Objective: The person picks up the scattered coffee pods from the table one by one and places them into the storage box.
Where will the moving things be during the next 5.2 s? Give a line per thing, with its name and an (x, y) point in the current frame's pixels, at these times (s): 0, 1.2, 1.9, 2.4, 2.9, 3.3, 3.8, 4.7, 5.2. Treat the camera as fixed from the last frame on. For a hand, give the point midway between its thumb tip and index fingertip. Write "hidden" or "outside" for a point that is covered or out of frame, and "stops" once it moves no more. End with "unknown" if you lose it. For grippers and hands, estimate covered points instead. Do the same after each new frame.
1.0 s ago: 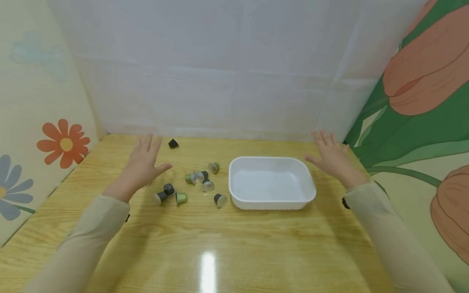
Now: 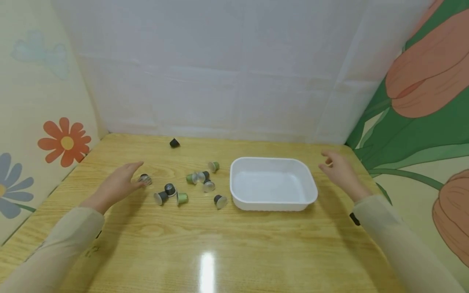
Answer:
dark blue coffee pod: (146, 179) (146, 179) (146, 179) (147, 176) (154, 176) (159, 177) (171, 177) (183, 179) (195, 181)
left hand: (137, 173) (138, 177) (139, 177) (140, 174) (147, 174) (153, 176) (165, 175) (177, 177) (188, 179)
right hand: (312, 159) (304, 177) stops

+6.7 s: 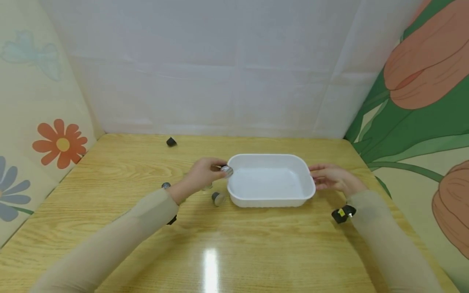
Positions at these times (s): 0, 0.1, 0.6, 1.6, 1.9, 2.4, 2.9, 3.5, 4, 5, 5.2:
dark blue coffee pod: (226, 171) (228, 170) (238, 168) (250, 171) (254, 180) stops
left hand: (220, 168) (222, 167) (232, 165) (245, 172) (247, 173) (247, 170) (238, 172) (225, 175) (215, 178) (214, 192) (215, 193)

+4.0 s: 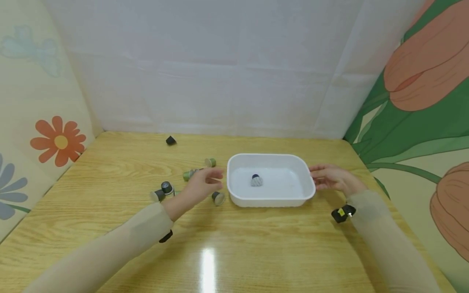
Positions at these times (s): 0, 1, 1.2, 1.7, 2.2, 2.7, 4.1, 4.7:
dark gray coffee pod: (218, 198) (218, 198) (218, 196) (217, 197) (215, 195) (215, 187) (235, 166) (242, 165)
left hand: (215, 178) (214, 191) (215, 193) (214, 196) (210, 194) (210, 187) (230, 166) (238, 164)

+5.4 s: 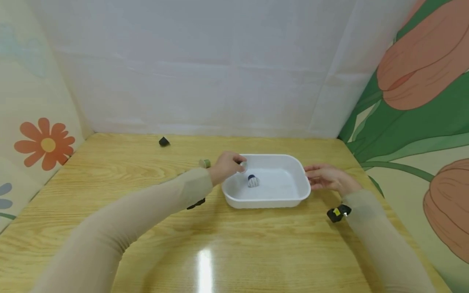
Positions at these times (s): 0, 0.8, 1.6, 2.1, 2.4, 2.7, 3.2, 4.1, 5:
dark gray coffee pod: (241, 165) (235, 177) stops
left hand: (237, 165) (235, 164) (215, 162) (200, 163) (191, 164) (183, 165) (170, 166) (157, 179) (147, 192)

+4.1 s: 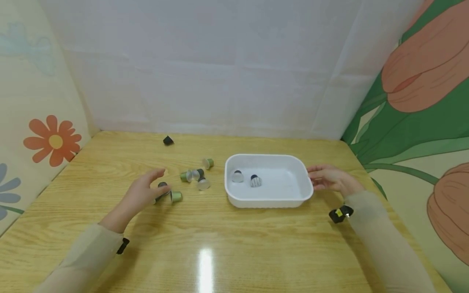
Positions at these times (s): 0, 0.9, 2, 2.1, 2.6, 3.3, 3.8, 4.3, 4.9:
dark gray coffee pod: (157, 199) (157, 199) (153, 194) (153, 193) (152, 186) (172, 181) (185, 181) (200, 176) (216, 174)
left hand: (161, 177) (151, 190) (149, 193) (149, 193) (148, 184) (167, 179) (180, 179) (195, 176) (211, 174)

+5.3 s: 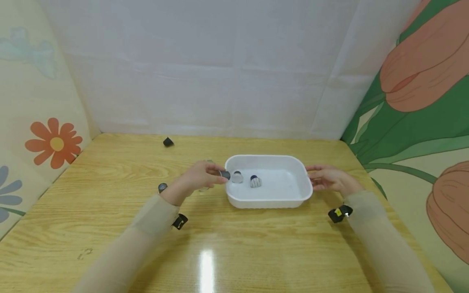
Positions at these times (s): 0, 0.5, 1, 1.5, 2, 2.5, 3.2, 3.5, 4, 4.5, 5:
dark gray coffee pod: (224, 174) (234, 174) (244, 177) (251, 181) (249, 195) stops
left hand: (219, 176) (228, 176) (238, 179) (245, 182) (248, 185) (234, 178) (198, 174) (186, 176) (169, 180) (162, 182) (160, 184)

